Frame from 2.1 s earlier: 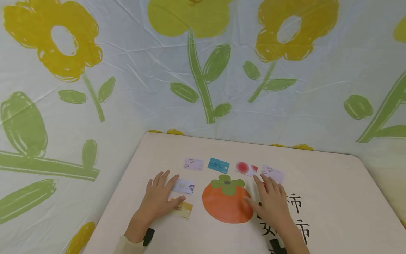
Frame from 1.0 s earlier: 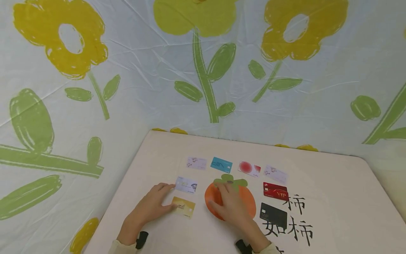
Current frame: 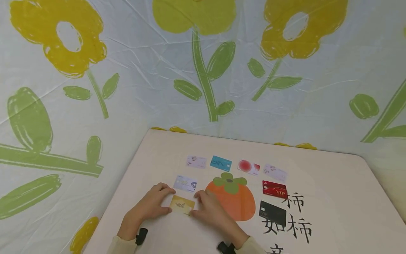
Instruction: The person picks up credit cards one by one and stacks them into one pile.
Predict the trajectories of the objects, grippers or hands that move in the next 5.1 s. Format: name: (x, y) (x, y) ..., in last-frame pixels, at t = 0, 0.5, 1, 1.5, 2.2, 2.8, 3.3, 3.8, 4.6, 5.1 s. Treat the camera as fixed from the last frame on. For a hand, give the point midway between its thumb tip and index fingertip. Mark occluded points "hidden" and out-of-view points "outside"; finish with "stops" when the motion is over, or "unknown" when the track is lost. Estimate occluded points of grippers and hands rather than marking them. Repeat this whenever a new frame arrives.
gold credit card: (182, 205) (182, 205) (182, 205) (182, 205) (183, 204) (196, 198) (212, 192) (227, 187) (232, 187) (232, 187)
left hand: (179, 202) (179, 204) (179, 203) (179, 201) (180, 199) (194, 194) (209, 188) (224, 184) (230, 183) (230, 183)
right hand: (199, 205) (198, 209) (198, 209) (199, 205) (202, 202) (214, 195) (230, 189) (245, 185) (249, 185) (249, 185)

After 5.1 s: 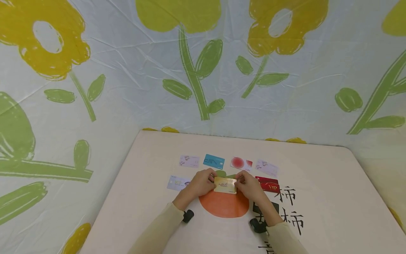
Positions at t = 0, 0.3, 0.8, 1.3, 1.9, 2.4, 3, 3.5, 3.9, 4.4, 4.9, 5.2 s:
left hand: (223, 181) (223, 181) (223, 182) (215, 178) (195, 176) (180, 175) (177, 178) stops
right hand: (242, 182) (242, 181) (243, 182) (235, 180) (219, 179) (206, 177) (196, 180) (194, 184) (194, 185) (195, 185) (196, 182) (196, 180)

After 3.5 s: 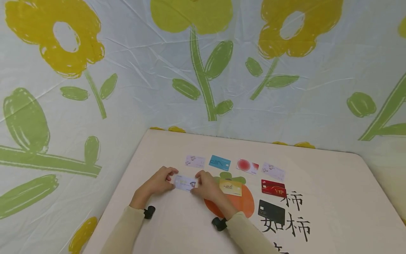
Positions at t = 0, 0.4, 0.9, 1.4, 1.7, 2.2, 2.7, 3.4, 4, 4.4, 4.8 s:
pale blue-white credit card: (185, 183) (184, 182) (185, 183) (185, 182) (185, 182) (185, 182) (190, 181) (200, 179) (217, 178) (225, 180) (230, 183)
left hand: (182, 180) (183, 181) (183, 180) (182, 180) (182, 179) (183, 179) (187, 178) (198, 177) (214, 176) (223, 177) (226, 180)
right hand: (200, 184) (200, 185) (200, 185) (201, 182) (201, 181) (202, 180) (206, 178) (218, 176) (234, 177) (243, 178) (247, 181)

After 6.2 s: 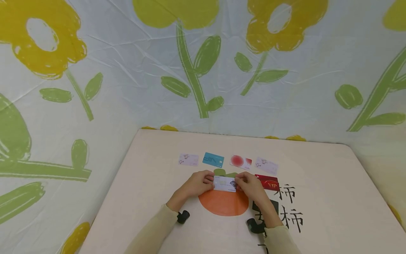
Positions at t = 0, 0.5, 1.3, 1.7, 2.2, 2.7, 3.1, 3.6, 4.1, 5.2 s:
left hand: (222, 181) (222, 181) (197, 168) (188, 162) (187, 158) (185, 156) (185, 157) (185, 158) (185, 157) (192, 157)
right hand: (242, 179) (242, 179) (223, 163) (211, 158) (206, 157) (203, 157) (203, 158) (203, 159) (204, 158) (214, 157)

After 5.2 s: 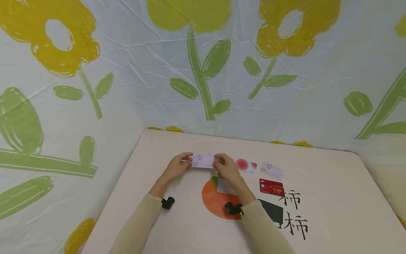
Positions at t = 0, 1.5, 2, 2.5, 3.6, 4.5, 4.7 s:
lilac floral credit card: (202, 162) (227, 178) (229, 182) (230, 185) stops
left hand: (198, 159) (222, 174) (224, 179) (225, 183) (226, 185) stops
right hand: (220, 159) (245, 177) (248, 181) (249, 183) stops

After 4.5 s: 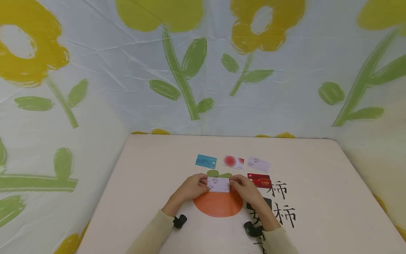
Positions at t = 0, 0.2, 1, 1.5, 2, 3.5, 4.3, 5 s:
left hand: (215, 183) (216, 183) (210, 175) (203, 164) (203, 158) (204, 159) (204, 159) (208, 162)
right hand: (236, 181) (237, 181) (236, 175) (230, 164) (224, 160) (222, 163) (223, 160) (230, 162)

